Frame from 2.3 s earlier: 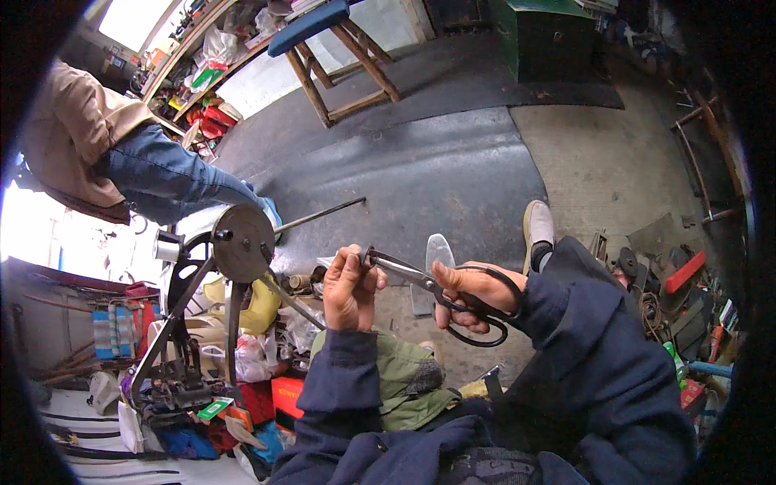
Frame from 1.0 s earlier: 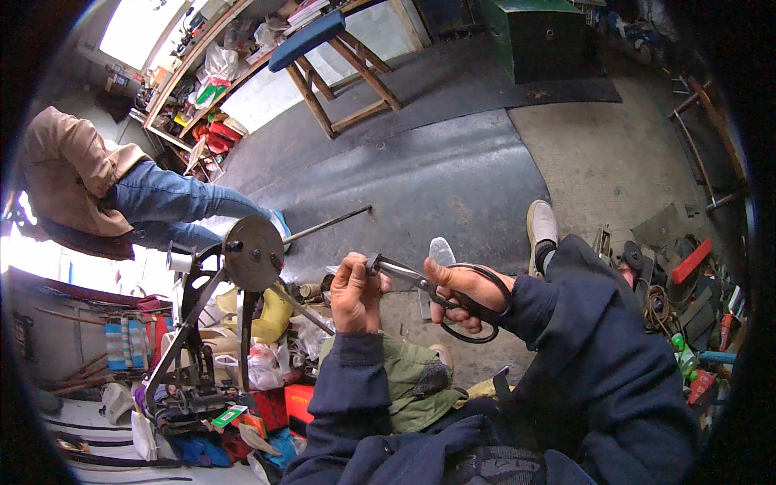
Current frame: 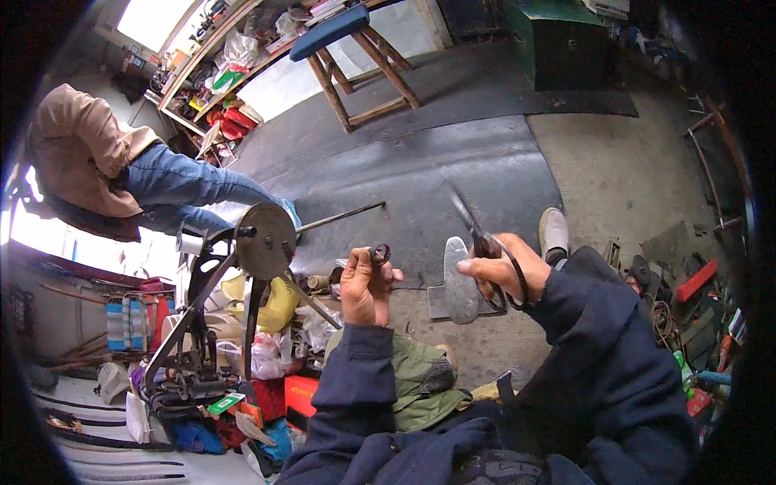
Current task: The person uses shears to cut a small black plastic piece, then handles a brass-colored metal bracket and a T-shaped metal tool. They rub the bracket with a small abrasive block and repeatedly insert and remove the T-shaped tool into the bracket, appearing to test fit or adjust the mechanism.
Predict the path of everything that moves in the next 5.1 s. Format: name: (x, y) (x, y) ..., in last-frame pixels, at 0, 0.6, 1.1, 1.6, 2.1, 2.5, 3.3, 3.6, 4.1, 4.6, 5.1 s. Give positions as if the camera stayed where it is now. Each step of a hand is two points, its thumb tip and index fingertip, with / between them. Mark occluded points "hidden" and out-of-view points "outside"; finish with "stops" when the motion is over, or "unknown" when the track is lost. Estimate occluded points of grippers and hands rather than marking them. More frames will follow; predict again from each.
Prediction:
black metal shears: (480, 242) (453, 240) (469, 229) (466, 230) (459, 240) (456, 243) (432, 230) (439, 233) (437, 242) (437, 245) (469, 240)
small dark belt loop: (381, 253) (432, 260) (437, 252) (439, 258) (446, 265) (448, 258) (428, 257) (432, 257) (433, 261) (436, 269) (406, 244)
left hand: (357, 253)/(370, 253) (420, 260)/(429, 264) (405, 253)/(412, 255) (401, 268)/(390, 233) (446, 276)/(444, 275) (441, 275)/(441, 270) (419, 263)/(425, 257) (415, 262)/(409, 239) (433, 270)/(433, 254) (441, 273)/(444, 261) (404, 250)/(406, 243)
right hand: (460, 269)/(474, 273) (432, 274)/(442, 254) (449, 258)/(448, 247) (452, 256)/(451, 256) (456, 263)/(461, 252) (459, 265)/(469, 253) (437, 255)/(450, 247) (443, 257)/(454, 244) (448, 261)/(456, 245) (453, 264)/(459, 249) (459, 258)/(471, 272)

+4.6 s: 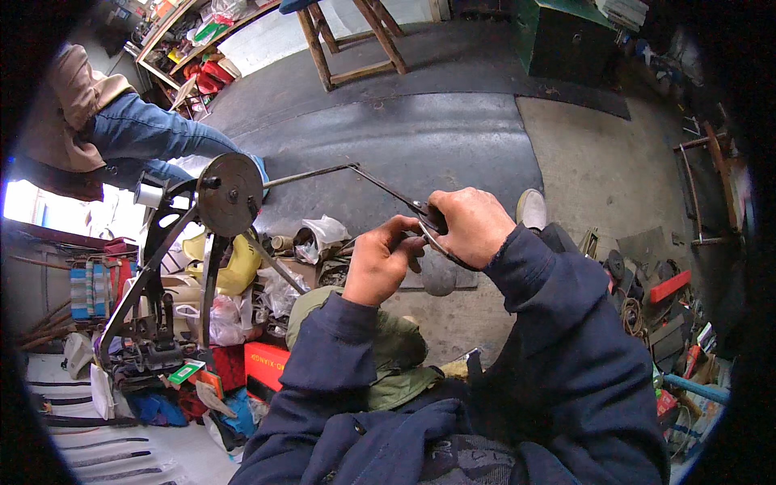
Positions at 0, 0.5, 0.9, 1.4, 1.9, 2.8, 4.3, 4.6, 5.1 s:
black metal shears: (417, 209) (454, 206) (451, 248) (448, 249) (442, 244) (473, 201) (474, 185) (481, 184) (475, 187)
small dark belt loop: (413, 235) (384, 204) (369, 205) (380, 215) (380, 213) (372, 208) (441, 214) (449, 209) (439, 217)
left hand: (419, 240)/(423, 227) (381, 211)/(383, 204) (367, 213)/(365, 201) (381, 224)/(379, 215) (374, 222)/(374, 207) (366, 215)/(369, 205) (411, 206)/(410, 207) (375, 187)/(371, 174) (426, 220)/(425, 215)
right hand: (433, 231)/(440, 216) (443, 224)/(453, 241) (453, 249)/(467, 289) (445, 248)/(461, 285) (441, 230)/(448, 281) (454, 219)/(462, 235) (444, 211)/(448, 199) (448, 207)/(454, 193) (447, 212)/(450, 200)

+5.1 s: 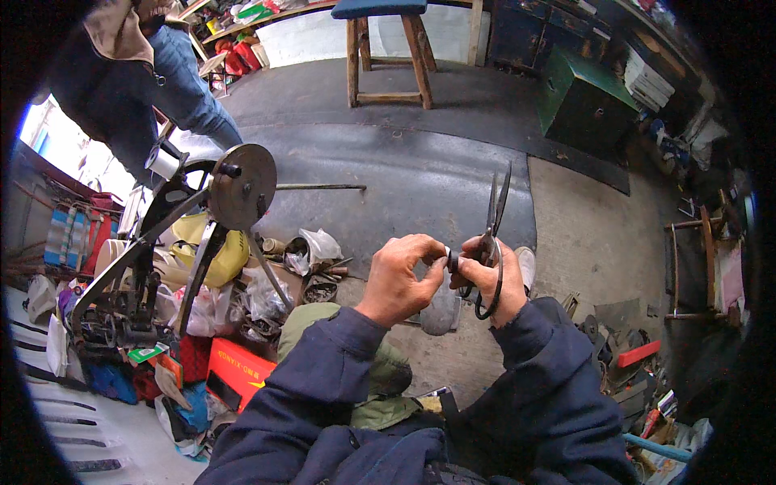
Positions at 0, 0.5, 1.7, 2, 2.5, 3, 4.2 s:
black metal shears: (490, 240) (490, 240) (490, 238) (494, 240) (524, 225) (495, 238) (482, 245)
small dark belt loop: (451, 261) (460, 256) (447, 256) (448, 258) (427, 239) (450, 252) (428, 254)
left hand: (439, 261)/(439, 256) (430, 244)/(446, 237) (439, 253)/(443, 256) (438, 255)/(442, 256) (410, 236)/(423, 240) (427, 244)/(440, 247) (430, 246)/(436, 247)
right hand: (460, 258)/(463, 247) (465, 258)/(463, 249) (454, 262)/(465, 248) (458, 259)/(470, 249) (486, 236)/(493, 230) (459, 255)/(466, 241) (451, 264)/(452, 252)

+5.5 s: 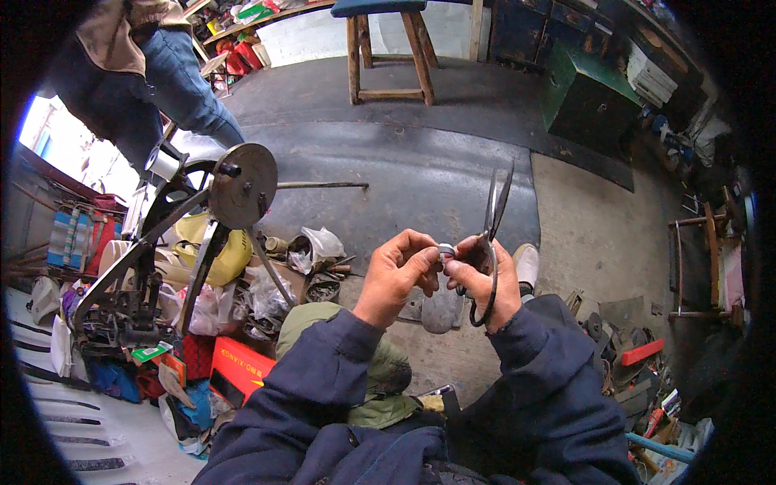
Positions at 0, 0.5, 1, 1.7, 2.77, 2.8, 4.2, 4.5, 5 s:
black metal shears: (487, 240) (491, 238) (481, 239) (412, 254) (267, 390) (269, 391) (184, 478) stops
small dark belt loop: (445, 253) (436, 261) (410, 265) hidden hidden hidden outside outside outside
left hand: (433, 250)/(436, 249) (431, 265)/(434, 250) (399, 271)/(401, 264) (373, 305)/(369, 294) outside outside outside outside outside
right hand: (452, 260)/(458, 249) (451, 258)/(460, 244) (440, 264)/(449, 248) (402, 284)/(401, 267) (279, 412)/(279, 400) (281, 414)/(282, 402) outside stops

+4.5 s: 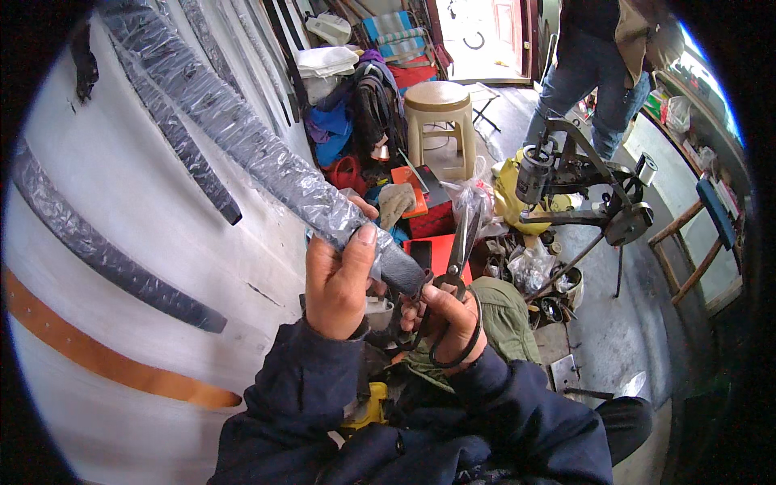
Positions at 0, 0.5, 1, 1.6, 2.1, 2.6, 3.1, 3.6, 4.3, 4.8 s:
black metal shears: (453, 279) (468, 280) (464, 278) (468, 278) (469, 277) (464, 284) (460, 280) (458, 278) (473, 244) (458, 231)
small dark belt loop: (423, 286) (427, 283) (423, 284) (428, 284) (424, 285) (429, 296) (428, 294) (423, 294) (399, 256) (407, 242)
plastic-wrapped black belt: (257, 145) (264, 145) (266, 137) (252, 146) (243, 149) (247, 148) (236, 136) (236, 132) (240, 94) (233, 106)
left hand: (366, 230)/(368, 211) (381, 231)/(383, 209) (391, 244)/(393, 226) (435, 313)/(441, 269) (431, 310)/(431, 265) (427, 320)/(435, 281) (395, 301)/(408, 240) (390, 281)/(403, 241) (379, 243)/(389, 226) (392, 253)/(400, 226)
right hand: (431, 289)/(410, 292) (444, 288)/(423, 292) (433, 288)/(421, 294) (445, 288)/(417, 270) (447, 288)/(432, 302) (439, 293)/(426, 300) (434, 291)/(424, 302) (430, 291)/(423, 298) (428, 255)/(424, 252) (413, 245)/(421, 235)

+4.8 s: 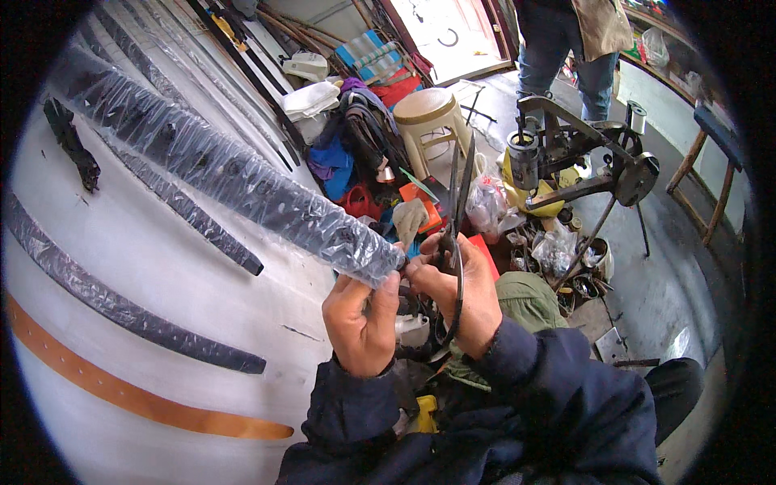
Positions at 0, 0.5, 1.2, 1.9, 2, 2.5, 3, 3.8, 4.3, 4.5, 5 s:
black metal shears: (451, 240) (451, 242) (470, 290) (554, 317) (565, 320) (659, 305) (707, 310) (711, 344) (707, 331) stops
plastic-wrapped black belt: (224, 176) (219, 169) (212, 233) (202, 239) (199, 234) (176, 247) stops
left hand: (390, 275)/(394, 249) (380, 268)/(387, 248) (349, 267)/(352, 248) (313, 283)/(331, 262) (320, 283)/(335, 264) (388, 285)/(404, 289) (494, 297)/(503, 302) (504, 245)/(501, 243) (495, 240)/(493, 235) (497, 243)/(494, 239) (495, 231)/(485, 238)
right hand: (410, 264)/(418, 252) (409, 266)/(421, 256) (440, 313)/(445, 305) (530, 333)/(529, 329) (542, 333)/(540, 330) (641, 312)/(640, 307) (693, 309)/(691, 309) (697, 345)/(698, 345) (691, 343)/(689, 338) (690, 347)/(687, 344) (690, 347)/(685, 349)

